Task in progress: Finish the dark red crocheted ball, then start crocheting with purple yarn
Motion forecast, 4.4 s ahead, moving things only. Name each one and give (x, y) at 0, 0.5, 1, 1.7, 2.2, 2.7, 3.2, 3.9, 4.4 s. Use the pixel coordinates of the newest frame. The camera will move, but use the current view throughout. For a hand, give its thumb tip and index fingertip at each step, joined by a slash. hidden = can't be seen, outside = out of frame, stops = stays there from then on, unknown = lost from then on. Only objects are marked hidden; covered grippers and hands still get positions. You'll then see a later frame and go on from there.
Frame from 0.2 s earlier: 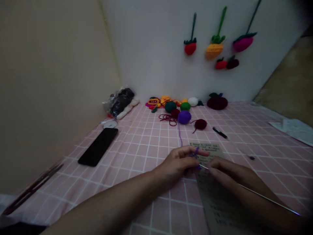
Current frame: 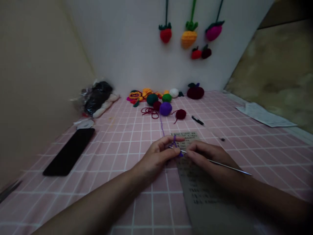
metal crochet hook: (210, 161) (210, 159) (209, 159) (208, 157) (209, 156) (209, 155) (210, 154) (209, 154) (213, 153)
left hand: (184, 151)/(184, 140) (185, 154)/(182, 137) (185, 152)/(182, 137) (186, 153)/(180, 133) (187, 154)/(181, 134) (188, 156)/(181, 134) (187, 156)/(181, 135) (187, 156)/(182, 135) (184, 151)/(181, 135)
right hand: (188, 152)/(192, 163) (189, 151)/(194, 161) (188, 150)/(192, 161) (188, 149)/(192, 161) (187, 149)/(191, 161) (188, 148)/(192, 161) (190, 145)/(191, 161) (188, 149)/(192, 162) (190, 146)/(193, 160)

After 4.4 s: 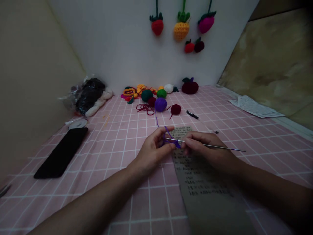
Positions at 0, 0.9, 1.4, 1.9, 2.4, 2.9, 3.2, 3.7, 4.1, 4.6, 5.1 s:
metal crochet hook: (205, 145) (209, 148) (208, 149) (207, 147) (207, 147) (208, 147) (208, 147) (207, 148) (207, 149) (208, 150) (209, 153)
left hand: (178, 145)/(175, 129) (172, 137)/(171, 129) (178, 144)/(174, 130) (179, 148)/(175, 130) (179, 147)/(174, 130) (177, 146)/(172, 129) (173, 142)/(171, 127) (177, 145)/(172, 128) stops
right hand: (184, 139)/(187, 153) (182, 141)/(180, 144) (182, 142)/(175, 143) (182, 141)/(179, 146) (183, 141)/(179, 145) (182, 141)/(179, 144) (182, 140)/(178, 143) (183, 142)/(177, 144) (182, 141)/(177, 144) (182, 142)/(178, 145) (183, 144)/(175, 142)

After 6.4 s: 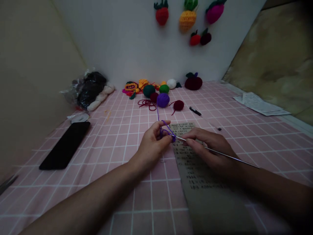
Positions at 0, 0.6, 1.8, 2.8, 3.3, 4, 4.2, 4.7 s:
right hand: (188, 141)/(181, 143) (188, 138)/(178, 138) (188, 141)/(179, 141) (188, 139)/(176, 136) (188, 139)/(177, 136) (188, 140)/(178, 138) stops

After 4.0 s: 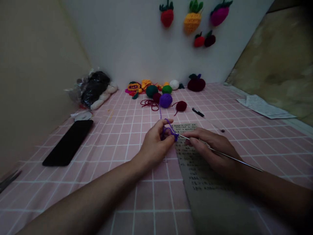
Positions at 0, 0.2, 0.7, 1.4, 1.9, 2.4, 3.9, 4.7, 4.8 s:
metal crochet hook: (219, 152) (220, 154) (219, 154) (220, 154) (220, 154) (219, 156) (218, 159) (208, 161) (206, 162)
purple crochet piece: (175, 136) (174, 137) (174, 137) (175, 136) (174, 136) (175, 137) (178, 139) (179, 140) (180, 140)
left hand: (177, 136)/(175, 122) (177, 137)/(175, 122) (176, 137)/(174, 123) (175, 137)/(175, 123) (175, 137)/(174, 123) (175, 138)/(177, 125) (181, 133)/(176, 124) (182, 138)/(175, 123) (183, 138)/(175, 124)
right hand: (191, 140)/(181, 138) (192, 141)/(181, 139) (191, 141)/(180, 139) (192, 142)/(181, 139) (192, 142)/(181, 139) (191, 143)/(180, 139) (192, 145)/(180, 139) (188, 146)/(187, 151) (187, 146)/(187, 151)

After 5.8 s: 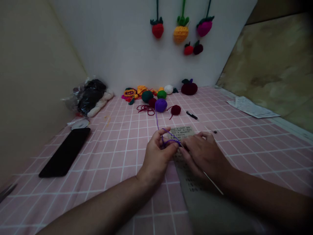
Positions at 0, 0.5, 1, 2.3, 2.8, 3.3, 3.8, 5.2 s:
metal crochet hook: (197, 164) (202, 163) (204, 164) (210, 160) (204, 156) (204, 158) (203, 159) (196, 163)
purple crochet piece: (176, 144) (171, 139) (168, 138) (175, 144) stops
left hand: (181, 143)/(170, 129) (171, 137)/(164, 125) (169, 137)/(165, 125) (178, 139)/(175, 130) (179, 144)/(176, 129) (178, 144)/(176, 131) (179, 146)/(176, 129) (182, 146)/(172, 129)

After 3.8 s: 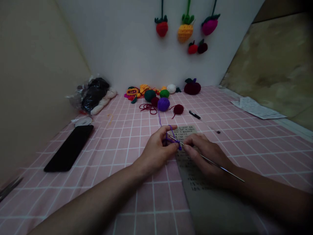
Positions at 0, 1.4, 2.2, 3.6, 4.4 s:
metal crochet hook: (206, 159) (199, 162) (208, 160) (209, 162) (202, 161)
purple crochet piece: (179, 146) (180, 144) (174, 139) (174, 140) (180, 144)
left hand: (182, 145)/(179, 128) (185, 145)/(175, 128) (177, 139)/(171, 125) (176, 139)/(170, 123) (183, 144)/(172, 125)

